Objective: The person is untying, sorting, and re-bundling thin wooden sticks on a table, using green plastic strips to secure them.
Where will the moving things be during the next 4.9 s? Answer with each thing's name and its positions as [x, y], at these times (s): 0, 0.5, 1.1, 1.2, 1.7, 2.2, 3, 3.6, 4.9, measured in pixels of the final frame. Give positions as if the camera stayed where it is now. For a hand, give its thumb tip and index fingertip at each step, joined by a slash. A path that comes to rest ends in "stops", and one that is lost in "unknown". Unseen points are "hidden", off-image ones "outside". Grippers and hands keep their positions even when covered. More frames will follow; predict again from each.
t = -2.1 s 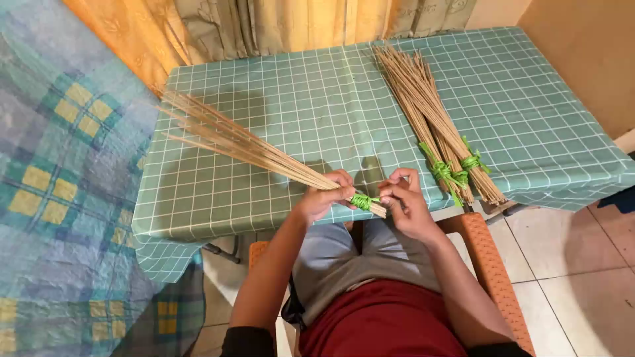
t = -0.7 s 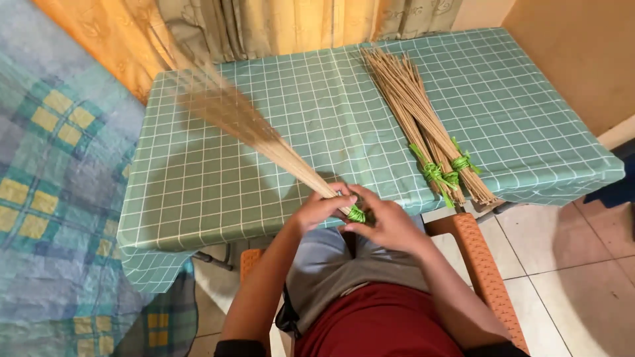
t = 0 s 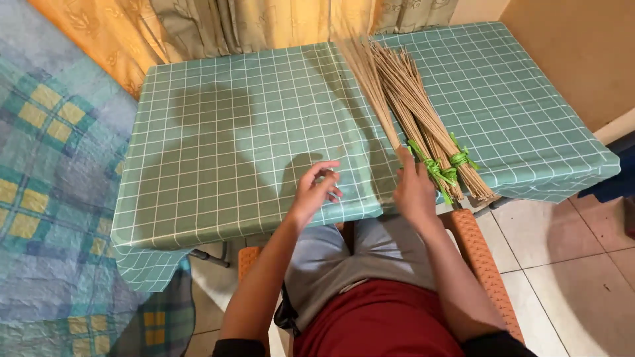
bundle of thin wooden sticks: [377, 104] [373, 122] stops
bundle of thin wooden sticks: [431, 121] [431, 116] [433, 100] [435, 91] [248, 180] [235, 186] [240, 190] [240, 196] [244, 186]
green plastic strip: [459, 158] [465, 156] [457, 142] [462, 142] [330, 175] [324, 173] [333, 177] [337, 185] [339, 175]
green plastic strip: [383, 189] [403, 175] stops
left hand: [337, 175]/[337, 165] [327, 174]/[329, 163] [326, 171]/[328, 168] [327, 173]/[329, 169] [310, 162]/[323, 165] [314, 163]/[317, 163] stops
right hand: [403, 180]/[400, 150] [398, 164]/[403, 154] [448, 156]/[460, 151] [455, 150]/[469, 141] [326, 180]/[335, 165] [332, 179]/[335, 171] [344, 177]/[336, 177] [329, 193]/[340, 171] [353, 173]/[356, 174]

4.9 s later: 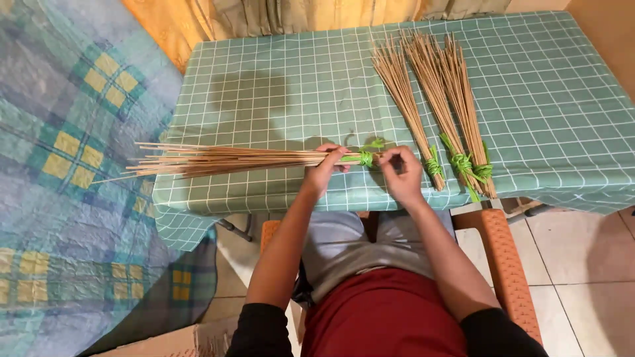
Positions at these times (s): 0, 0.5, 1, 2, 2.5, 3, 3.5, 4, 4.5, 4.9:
green plastic strip: [366, 158] [364, 156] [364, 155] [370, 158] [359, 149] [366, 156] [380, 150] [387, 155] [392, 152] [409, 147]
left hand: [345, 148]/[345, 149] [345, 148]/[345, 151] [345, 148]/[345, 150] [348, 150]/[345, 150] [332, 142]/[334, 147] [339, 147]/[339, 148] [334, 146]/[336, 148] [335, 147]/[336, 148] [335, 146]/[335, 147] [330, 145]/[331, 146]
right hand: [381, 159]/[384, 159] [364, 166]/[365, 160] [367, 162]/[367, 162] [377, 164]/[374, 160] [367, 165]/[373, 156] [361, 165]/[359, 149] [365, 163]/[368, 142] [378, 163]/[380, 147] [384, 165]/[382, 148] [406, 159]/[404, 138]

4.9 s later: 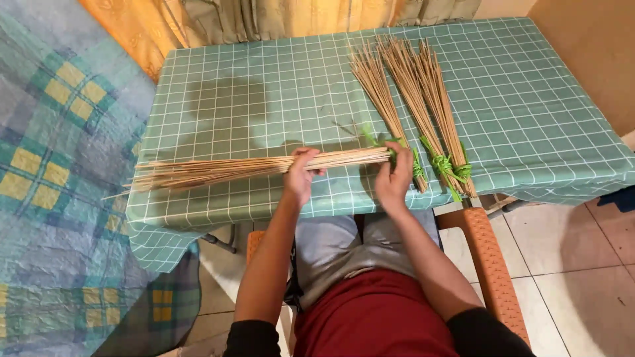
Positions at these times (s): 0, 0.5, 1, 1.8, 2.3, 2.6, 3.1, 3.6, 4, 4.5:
bundle of thin wooden sticks: [263, 167] [255, 166] [252, 160] [256, 159] [252, 162] [260, 161] [255, 157] [283, 120] [276, 124] [288, 126]
green plastic strip: [391, 151] [440, 117] [493, 114] [469, 86] stops
long green plastic strip: hidden hidden [468, 116] [540, 121] [517, 131] [504, 137] stops
left hand: [313, 152]/[314, 153] [306, 153]/[308, 152] [307, 154]/[308, 155] [312, 152]/[313, 153] [312, 155]/[313, 154] [316, 155]/[317, 153] [316, 151]/[321, 153] [301, 145]/[298, 143] [305, 145]/[302, 142] [310, 148]/[311, 148]
right hand: [389, 163]/[386, 142] [443, 119]/[452, 103] [493, 114]/[495, 102] [474, 126]/[507, 96] [485, 134]/[524, 107] [389, 156]/[404, 120] [333, 170]/[330, 159] [337, 131]/[331, 119] [347, 136]/[351, 113] [402, 147]/[408, 130]

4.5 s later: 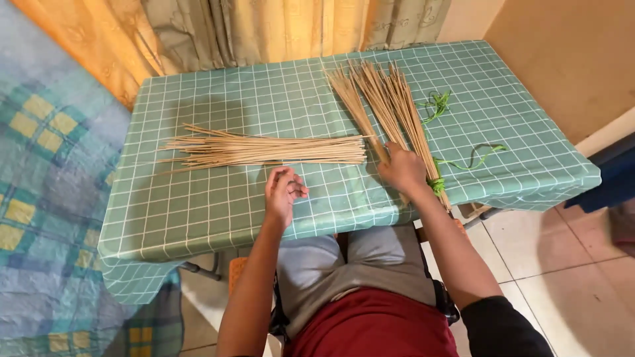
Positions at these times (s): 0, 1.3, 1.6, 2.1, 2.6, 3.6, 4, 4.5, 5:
bundle of thin wooden sticks: [367, 129] [249, 192] [245, 197] [245, 194] [248, 196] [262, 194] [256, 193] [248, 191] [249, 189]
green plastic strip: hidden [336, 166] [334, 167] [337, 166] [334, 160] [352, 169] [377, 150] [439, 115] [444, 144]
left hand: [290, 171]/[291, 171] [287, 169]/[296, 172] [295, 177]/[300, 175] [293, 177]/[298, 174] [281, 172]/[292, 169] [298, 180]/[308, 177] [289, 178]/[296, 176] stops
right hand: [381, 166]/[385, 149] [331, 174]/[340, 161] [340, 169]/[338, 160] [349, 168]/[345, 169] [345, 166]/[345, 167] [340, 177]/[343, 177] [370, 155]/[372, 168] [427, 109]/[453, 124] [448, 130]/[475, 145]

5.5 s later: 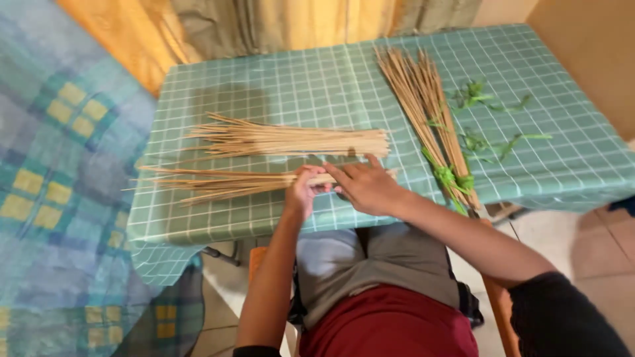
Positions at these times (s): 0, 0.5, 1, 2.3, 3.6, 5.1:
bundle of thin wooden sticks: [268, 181] [289, 143] [282, 142] [294, 146] stops
bundle of thin wooden sticks: [415, 123] [415, 123] [415, 123] [394, 109] [276, 174] [286, 178]
green plastic strip: [443, 176] [443, 176] [443, 176] hidden [376, 174] [382, 170]
right hand: [337, 187]/[326, 163] [340, 145]/[331, 135] [333, 157]/[336, 134] [412, 157]/[427, 154] [389, 176]/[392, 177] [378, 181]/[377, 186]

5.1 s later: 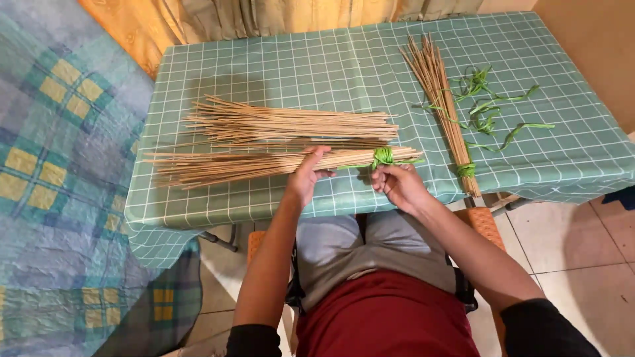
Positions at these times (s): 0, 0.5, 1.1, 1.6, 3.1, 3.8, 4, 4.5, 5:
bundle of thin wooden sticks: [286, 164] [282, 162] [286, 160] [288, 162] [296, 164] [304, 167] [304, 165] [290, 165] [289, 169]
green plastic strip: [383, 157] [378, 157] [377, 161] [381, 160] [385, 166] [391, 182] [383, 178] [382, 149] [404, 150]
left hand: [320, 153]/[328, 149] [313, 151]/[322, 149] [311, 151]/[321, 150] [314, 151]/[326, 150] [313, 153]/[325, 153] [317, 158]/[332, 161] [314, 156]/[327, 158] [311, 153]/[318, 149] [319, 157]/[327, 152]
right hand: [379, 167]/[378, 173] [379, 168]/[375, 176] [377, 170]/[375, 163] [382, 169]/[381, 170] [391, 165]/[392, 150] [417, 173]/[402, 147] [420, 157]/[410, 143] [389, 168]/[389, 163] [392, 160]/[394, 145]

